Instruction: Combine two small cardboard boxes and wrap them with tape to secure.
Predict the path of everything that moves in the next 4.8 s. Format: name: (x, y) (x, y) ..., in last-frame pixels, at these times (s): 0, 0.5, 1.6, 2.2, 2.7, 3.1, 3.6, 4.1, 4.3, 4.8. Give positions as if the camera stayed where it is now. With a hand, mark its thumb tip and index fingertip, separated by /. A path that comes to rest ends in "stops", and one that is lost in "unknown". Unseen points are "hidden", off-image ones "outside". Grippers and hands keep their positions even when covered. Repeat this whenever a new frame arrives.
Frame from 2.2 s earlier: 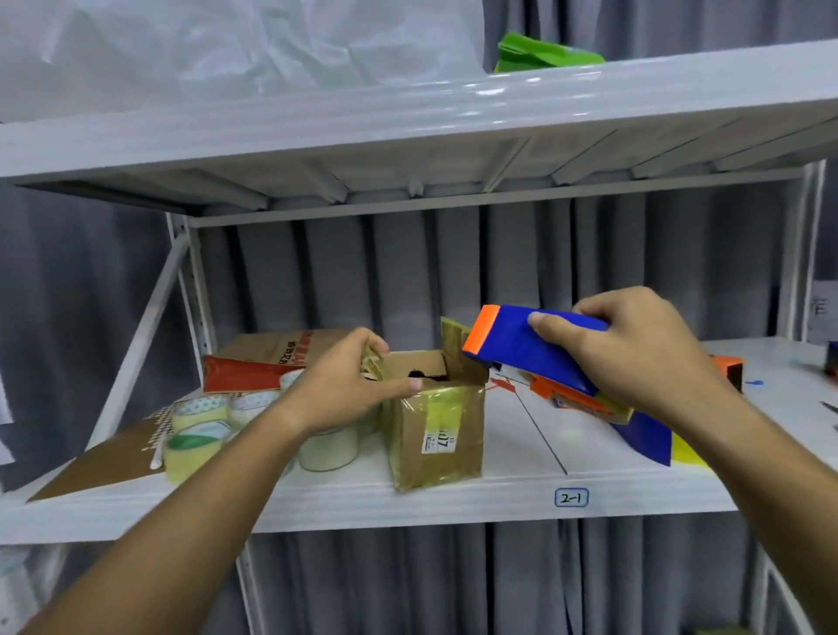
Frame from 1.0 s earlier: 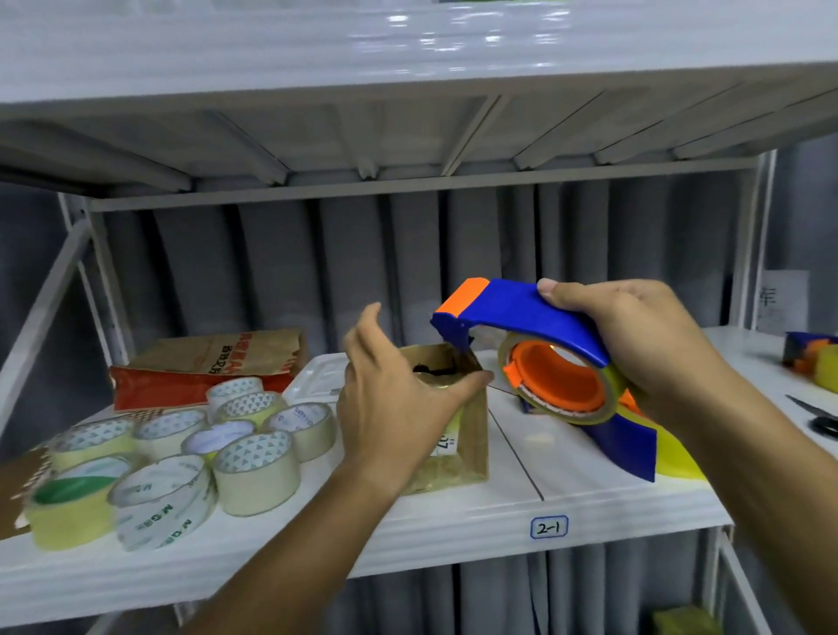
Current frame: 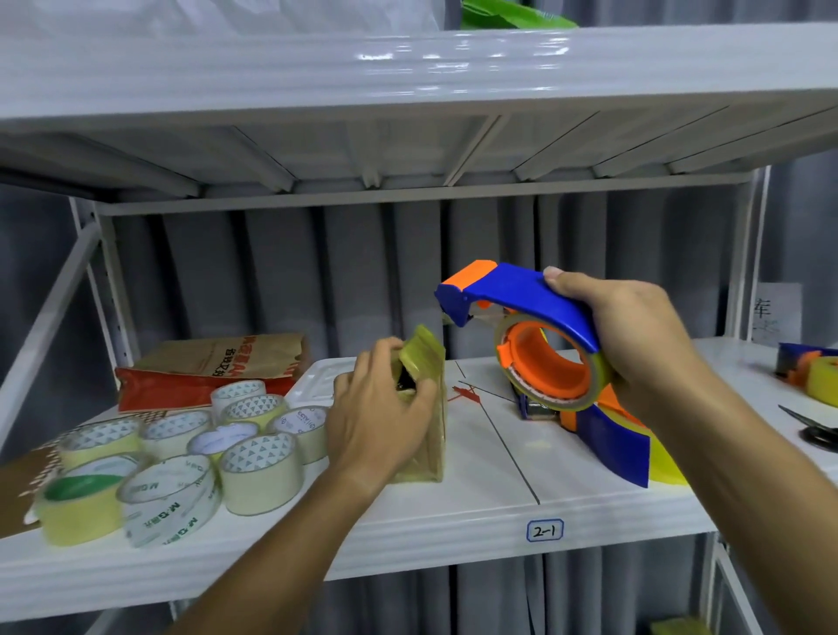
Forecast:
small cardboard box covered in yellow tape: (422, 416) (429, 425) (403, 442) (409, 442) (413, 445) stops
blue and orange tape dispenser: (533, 334) (527, 338) (430, 342) (417, 346) (407, 346) (421, 347) stops
left hand: (426, 373)/(409, 351) (401, 387)/(411, 387) (338, 367)/(362, 383) (339, 373)/(343, 389) (346, 381)/(337, 397) (343, 382)/(328, 397) (344, 381)/(330, 395) (347, 361)/(348, 368) (344, 346)/(336, 335) (360, 353)/(367, 372)
right hand: (546, 262)/(541, 300) (539, 270)/(533, 293) (415, 286)/(414, 302) (395, 294)/(403, 316) (384, 300)/(390, 325) (401, 303)/(412, 330) (407, 298)/(418, 320) (417, 298)/(431, 317) (419, 300)/(427, 318) (420, 296)/(437, 320)

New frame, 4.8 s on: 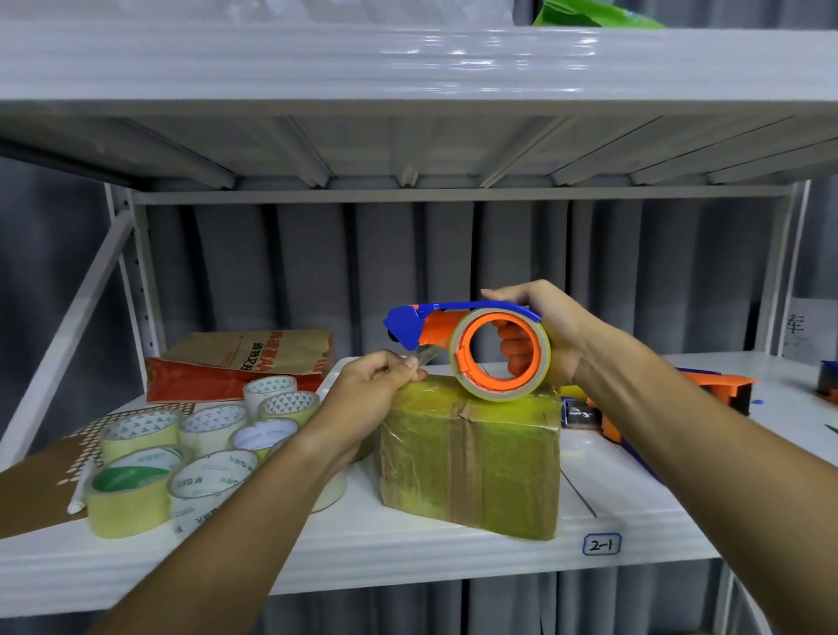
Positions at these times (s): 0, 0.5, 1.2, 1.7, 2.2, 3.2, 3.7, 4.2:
small cardboard box covered in yellow tape: (469, 457) (472, 459) (475, 459) (475, 460) (475, 458) (473, 457) (489, 461) (487, 464)
blue and orange tape dispenser: (478, 346) (472, 350) (491, 346) (496, 348) (493, 349) (562, 338) (574, 357) (574, 359)
left hand: (412, 354)/(418, 374) (407, 366)/(413, 372) (405, 363)/(404, 380) (400, 355)/(426, 371) (421, 366)/(414, 387) (410, 378)/(421, 379) (457, 381)/(466, 380) (459, 381)/(469, 389)
right hand: (480, 299)/(500, 325) (468, 299)/(469, 321) (482, 295)/(497, 320) (490, 296)/(498, 322) (491, 299)/(484, 317) (549, 285)/(561, 307) (571, 316)/(570, 334) (573, 314)/(567, 335)

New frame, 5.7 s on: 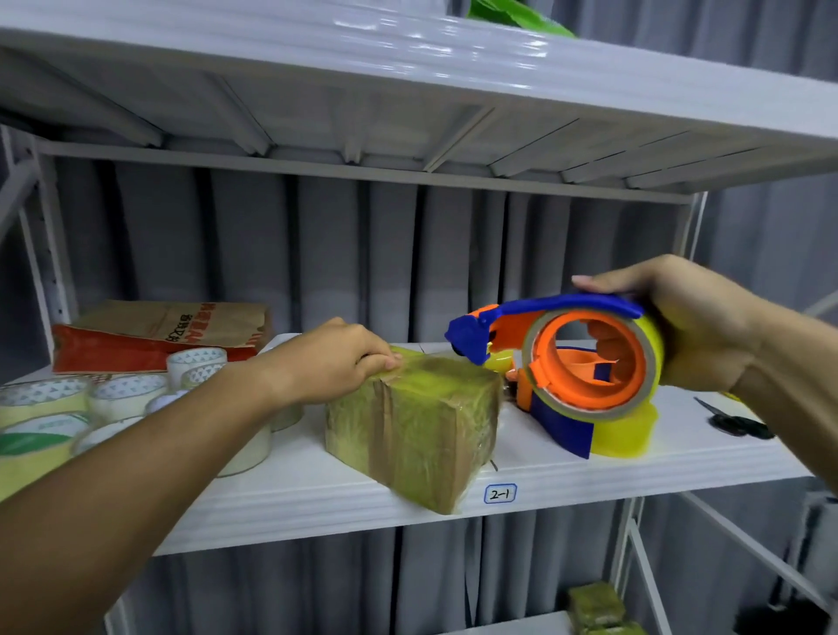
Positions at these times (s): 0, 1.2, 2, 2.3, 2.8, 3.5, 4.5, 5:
small cardboard box covered in yellow tape: (414, 427) (422, 431) (422, 429) (430, 429) (433, 434) (427, 433) (426, 438) (417, 432)
blue and orange tape dispenser: (570, 351) (573, 332) (620, 409) (710, 425) (679, 438) (643, 479) (647, 431) (639, 415)
left hand: (397, 355)/(397, 368) (423, 369)/(424, 363) (435, 378)/(456, 375) (445, 375)/(462, 375) (493, 427)/(460, 386) (497, 424)/(454, 388) (503, 432)/(529, 405) (405, 433)/(454, 358)
right hand: (572, 291)/(576, 315) (587, 275)/(553, 286) (621, 349)/(600, 376) (714, 359)/(694, 392) (630, 376)/(649, 394) (576, 438)/(619, 439) (608, 363)/(638, 401) (614, 346)/(626, 385)

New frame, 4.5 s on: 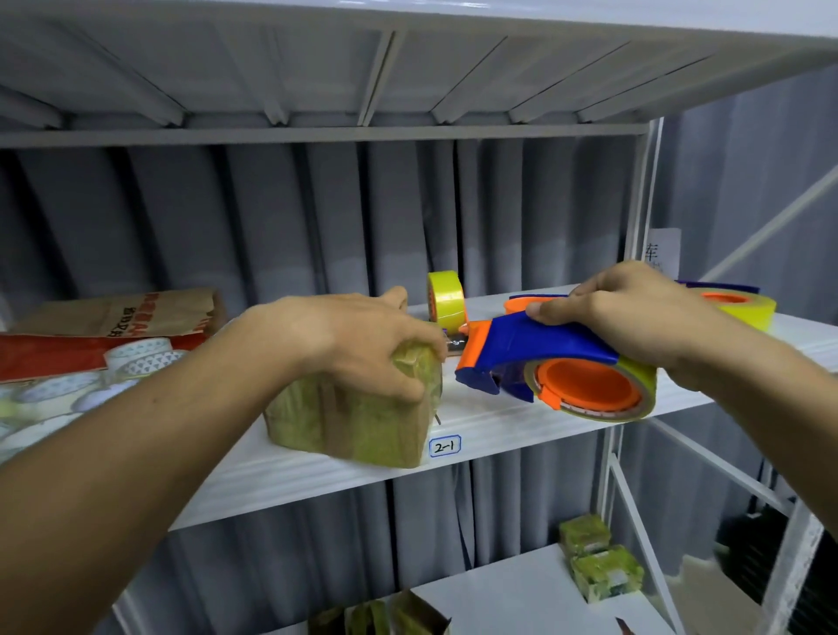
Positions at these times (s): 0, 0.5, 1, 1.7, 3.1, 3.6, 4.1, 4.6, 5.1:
small cardboard box covered in yellow tape: (354, 402) (351, 397) (326, 383) stops
blue and orange tape dispenser: (563, 367) (548, 351) (540, 331) (423, 310) (325, 268) (391, 266) (444, 272) (461, 309) (462, 320)
left hand: (425, 386)/(455, 356) (331, 399)/(379, 318) (343, 379)/(340, 318) (381, 275)/(394, 291) (299, 265)/(304, 275) (328, 242)/(326, 263) (403, 247)/(389, 271) (386, 277)/(390, 282) (389, 272)/(389, 281)
right hand: (519, 302)/(557, 338) (517, 283)/(537, 322) (532, 250)/(540, 288) (439, 233)/(421, 252) (357, 193)/(337, 217) (423, 199)/(407, 210) (477, 218)/(446, 244) (483, 258)/(459, 272) (492, 274)/(478, 285)

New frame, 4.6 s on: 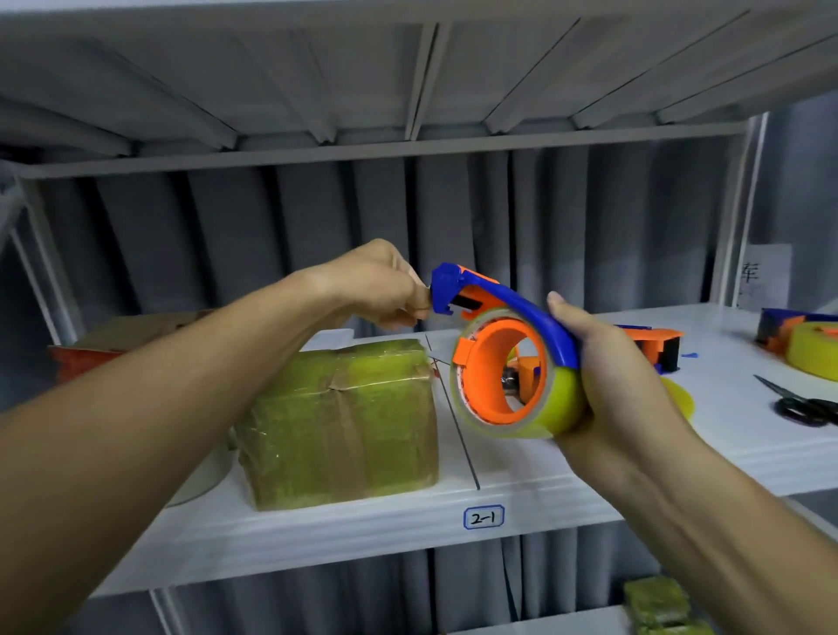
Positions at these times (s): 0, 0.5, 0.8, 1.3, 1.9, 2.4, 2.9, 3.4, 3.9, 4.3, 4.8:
small cardboard box covered in yellow tape: (339, 424) (339, 424) (339, 424) (339, 424) (339, 424) (338, 433) (333, 435) (333, 437) (335, 404) (335, 385) (344, 392)
blue and orange tape dispenser: (508, 356) (507, 377) (518, 376) (505, 395) (500, 393) (506, 396) (508, 399) (509, 423) (515, 433) (511, 439) (502, 417)
left hand: (422, 308)/(425, 315) (425, 303)/(424, 315) (423, 309)/(405, 324) (427, 337)/(412, 345) (421, 315)/(424, 312) (429, 337)/(440, 348) (416, 412)/(447, 357) (414, 411)/(459, 363) (392, 395)/(428, 338) (393, 399)/(417, 340) (402, 348)/(424, 306)
right hand: (538, 294)/(507, 309) (548, 318)/(529, 335) (556, 315)/(526, 327) (533, 341)/(510, 342) (532, 331)/(524, 342) (537, 335)/(526, 346) (539, 337)/(528, 355) (547, 361)/(517, 391) (550, 361)/(523, 410) (532, 358)/(517, 387) (536, 353)/(505, 370)

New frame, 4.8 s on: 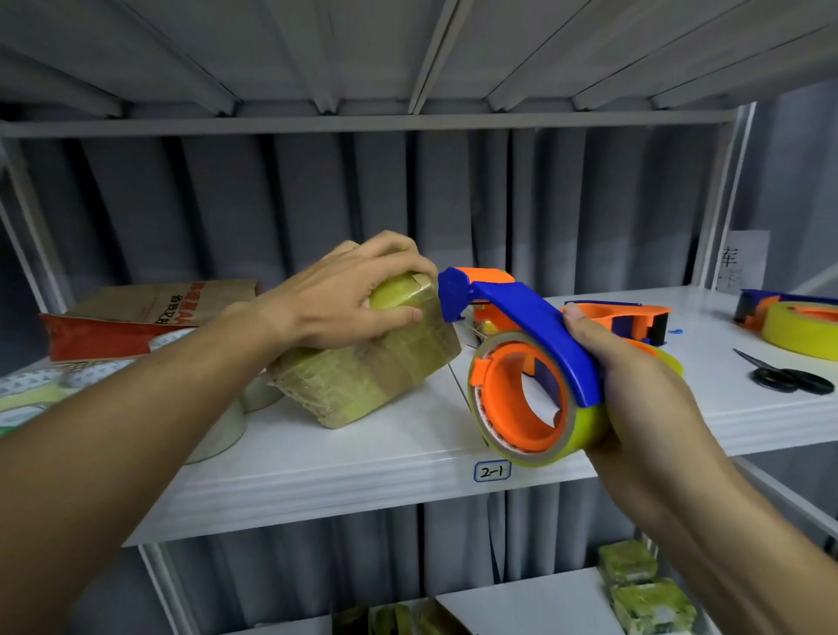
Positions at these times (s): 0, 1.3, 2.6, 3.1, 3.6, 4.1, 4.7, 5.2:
small cardboard box covered in yellow tape: (368, 351) (394, 286) (379, 377) (382, 376) (358, 387) stops
blue and orange tape dispenser: (524, 369) (601, 409) (606, 361) (523, 314) (424, 283) (378, 281) (354, 297) (354, 297)
left hand: (420, 312)/(440, 273) (433, 276)/(445, 218) (477, 326)/(483, 292) (332, 318)/(344, 328) (315, 261)/(311, 285) (255, 228)/(275, 236) (270, 269)/(285, 269) (261, 252)/(270, 242)
right hand: (557, 310)/(528, 327) (553, 334)/(595, 357) (624, 292)/(612, 317) (542, 249)/(519, 265) (434, 216)/(420, 241) (387, 208)/(379, 241) (363, 217)/(346, 249) (378, 223)/(349, 251)

